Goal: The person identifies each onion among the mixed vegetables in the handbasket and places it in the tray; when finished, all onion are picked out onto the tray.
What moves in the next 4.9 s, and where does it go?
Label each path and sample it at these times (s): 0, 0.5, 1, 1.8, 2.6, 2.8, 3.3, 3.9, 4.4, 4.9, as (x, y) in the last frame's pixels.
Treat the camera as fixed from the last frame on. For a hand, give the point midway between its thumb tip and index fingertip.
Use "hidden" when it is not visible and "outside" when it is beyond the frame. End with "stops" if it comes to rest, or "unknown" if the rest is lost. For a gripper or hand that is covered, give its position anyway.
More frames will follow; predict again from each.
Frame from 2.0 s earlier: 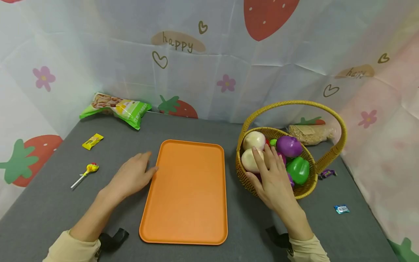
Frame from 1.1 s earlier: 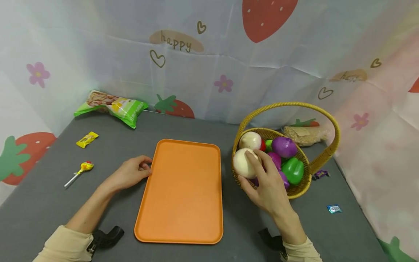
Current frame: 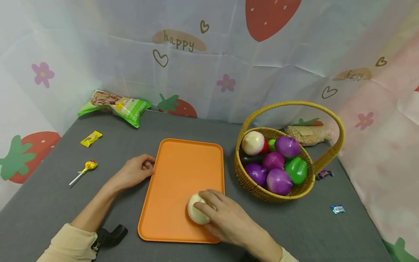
white onion: (200, 209) (200, 208) (197, 207) (177, 205) stops
purple onion: (280, 182) (280, 182) (280, 182) (280, 182) (275, 175) (262, 175) (234, 213) (219, 210) (207, 206) (204, 202)
right hand: (199, 209) (198, 210) (195, 208) (275, 164) (262, 169) (252, 172) (226, 213) (214, 211) (204, 207) (200, 202)

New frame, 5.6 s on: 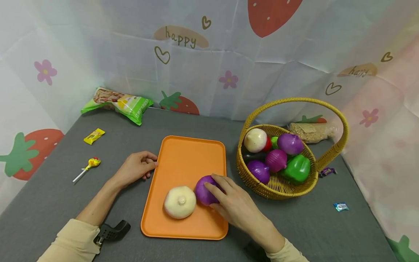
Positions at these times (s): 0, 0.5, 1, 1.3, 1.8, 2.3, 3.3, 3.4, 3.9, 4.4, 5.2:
purple onion: (209, 190) (194, 189) stops
white onion: (255, 140) (255, 140) (255, 140) (253, 142) (256, 144) (256, 149) (217, 213) (215, 213) (211, 209) (207, 205) (198, 196)
right hand: (205, 191) (229, 171) (254, 144) (247, 138) (248, 142) (248, 148) (213, 210) (212, 210) (208, 208) (205, 204) (199, 195)

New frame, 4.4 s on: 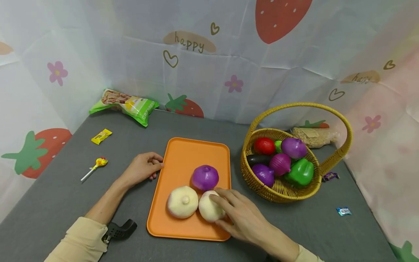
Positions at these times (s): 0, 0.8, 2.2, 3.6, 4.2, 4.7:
white onion: (212, 206) (204, 197) (200, 197) stops
dark purple onion: (263, 175) (263, 175) (263, 175) (264, 172) (242, 180) (229, 193)
right hand: (210, 205) (205, 196) (258, 165) (258, 164) (238, 178) (224, 191)

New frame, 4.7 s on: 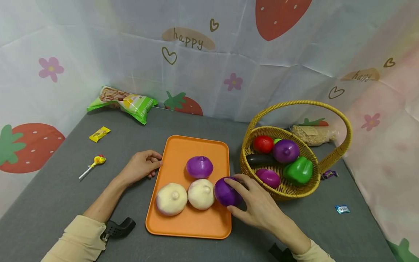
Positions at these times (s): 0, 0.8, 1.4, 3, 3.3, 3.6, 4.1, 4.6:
dark purple onion: (227, 191) (219, 190) (217, 187) stops
magenta onion: (268, 178) (268, 178) (268, 178) (268, 178) (265, 176) (266, 176) (266, 174) (259, 167)
right hand: (222, 189) (216, 188) (215, 186) (257, 162) (258, 165) (257, 168) (258, 167) (251, 165)

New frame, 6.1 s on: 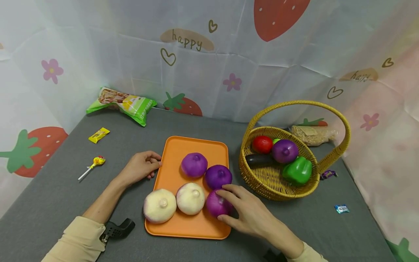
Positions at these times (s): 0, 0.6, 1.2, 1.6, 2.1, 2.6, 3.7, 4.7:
magenta onion: (219, 203) (217, 195) (217, 191) stops
right hand: (214, 200) (214, 193) (215, 190) (219, 193) (218, 193) (245, 165) (272, 149) (267, 150)

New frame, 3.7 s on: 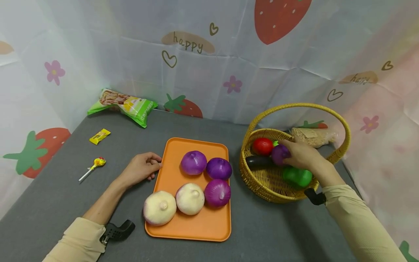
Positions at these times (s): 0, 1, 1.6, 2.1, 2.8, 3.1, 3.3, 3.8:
purple onion: (282, 154) (277, 155) (247, 188) (229, 215) (224, 209) (223, 204) (222, 203) (218, 204)
right hand: (272, 151) (267, 152) (237, 190) (221, 212) (219, 206) (217, 201) (217, 201) (214, 201)

